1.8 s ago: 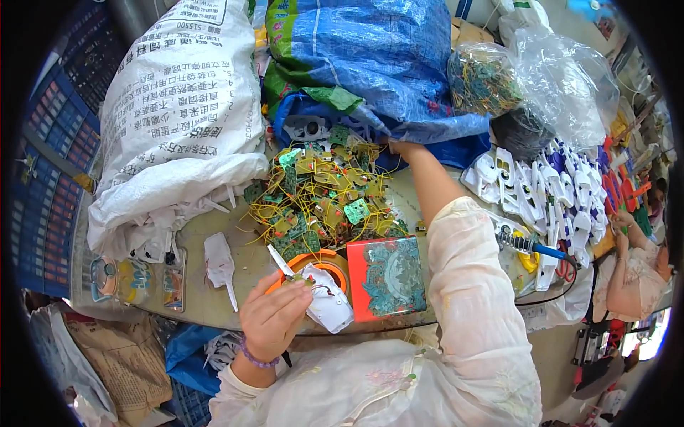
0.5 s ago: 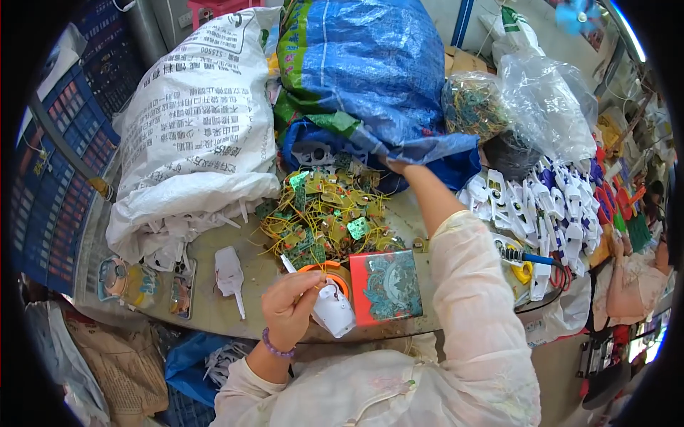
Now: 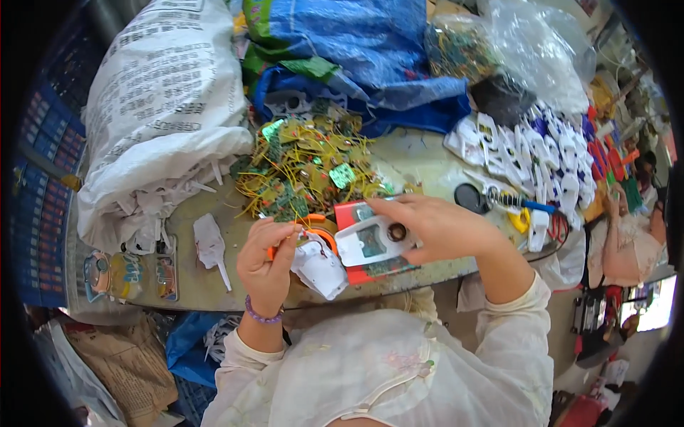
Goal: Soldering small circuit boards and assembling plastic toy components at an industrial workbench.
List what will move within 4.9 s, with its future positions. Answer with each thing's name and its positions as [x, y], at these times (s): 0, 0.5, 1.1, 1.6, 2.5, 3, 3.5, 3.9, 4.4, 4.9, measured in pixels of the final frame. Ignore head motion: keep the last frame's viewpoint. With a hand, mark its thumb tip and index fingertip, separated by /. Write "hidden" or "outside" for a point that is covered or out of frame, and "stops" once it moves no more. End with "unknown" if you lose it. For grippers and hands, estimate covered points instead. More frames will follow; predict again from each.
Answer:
blue-handled soldering iron: [526, 203] [526, 203] [526, 203] [528, 205] [459, 272] [458, 263] [456, 261] [457, 260] [458, 254] [463, 258]
left hand: [295, 236]/[292, 230] [337, 257]/[341, 247] [351, 265]/[356, 257] [358, 258]/[359, 252] stops
right hand: [409, 253]/[372, 200] [375, 294]/[360, 281] [395, 302]/[390, 300] [533, 206]/[537, 200] [476, 336]/[470, 311] [456, 325]/[462, 306] [452, 322]/[458, 308] [452, 320]/[458, 306] [453, 316]/[459, 300] [464, 325]/[467, 308]

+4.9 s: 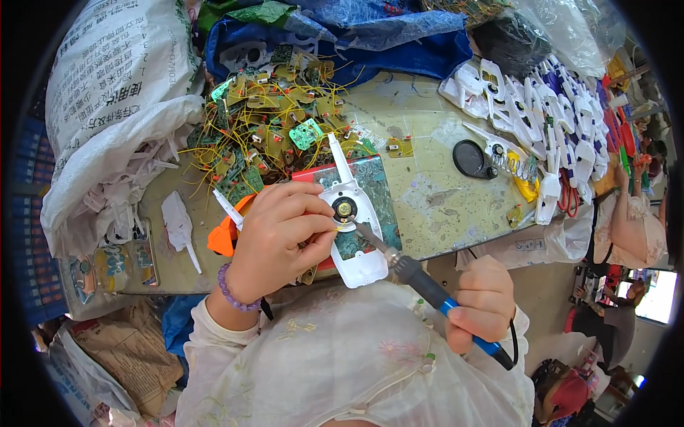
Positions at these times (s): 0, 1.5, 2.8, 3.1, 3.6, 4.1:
blue-handled soldering iron: [436, 295] [434, 290] [430, 294] [475, 280] [585, 220] [535, 182]
right hand: [447, 334]/[453, 313] [444, 329]/[454, 309] [438, 324]/[445, 312] [490, 327]/[496, 294] [609, 227]/[602, 229] [524, 197]/[534, 199]

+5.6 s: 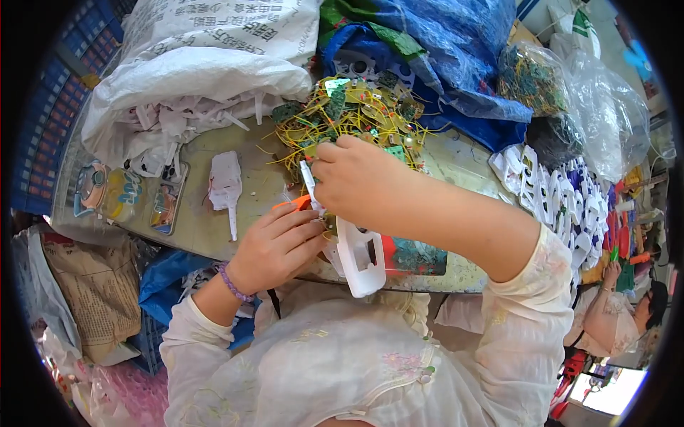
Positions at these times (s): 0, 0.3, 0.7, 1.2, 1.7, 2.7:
white toy front shell with speaker: [356, 241] [351, 229] [352, 226] [360, 228] [357, 240] [341, 225]
white toy back shell: [331, 243] [331, 243] [327, 234] [332, 237] [331, 236] [322, 226]
left hand: [312, 248]/[323, 237] [300, 214]/[293, 199] [318, 182]/[315, 182] [325, 245]/[329, 227] [315, 239]/[327, 231] [334, 188]/[316, 187]
right hand: [341, 201]/[338, 197] [338, 201]/[334, 193] [343, 188]/[339, 187] [370, 193]/[362, 190] [381, 206]/[373, 201] [358, 283]/[347, 273]

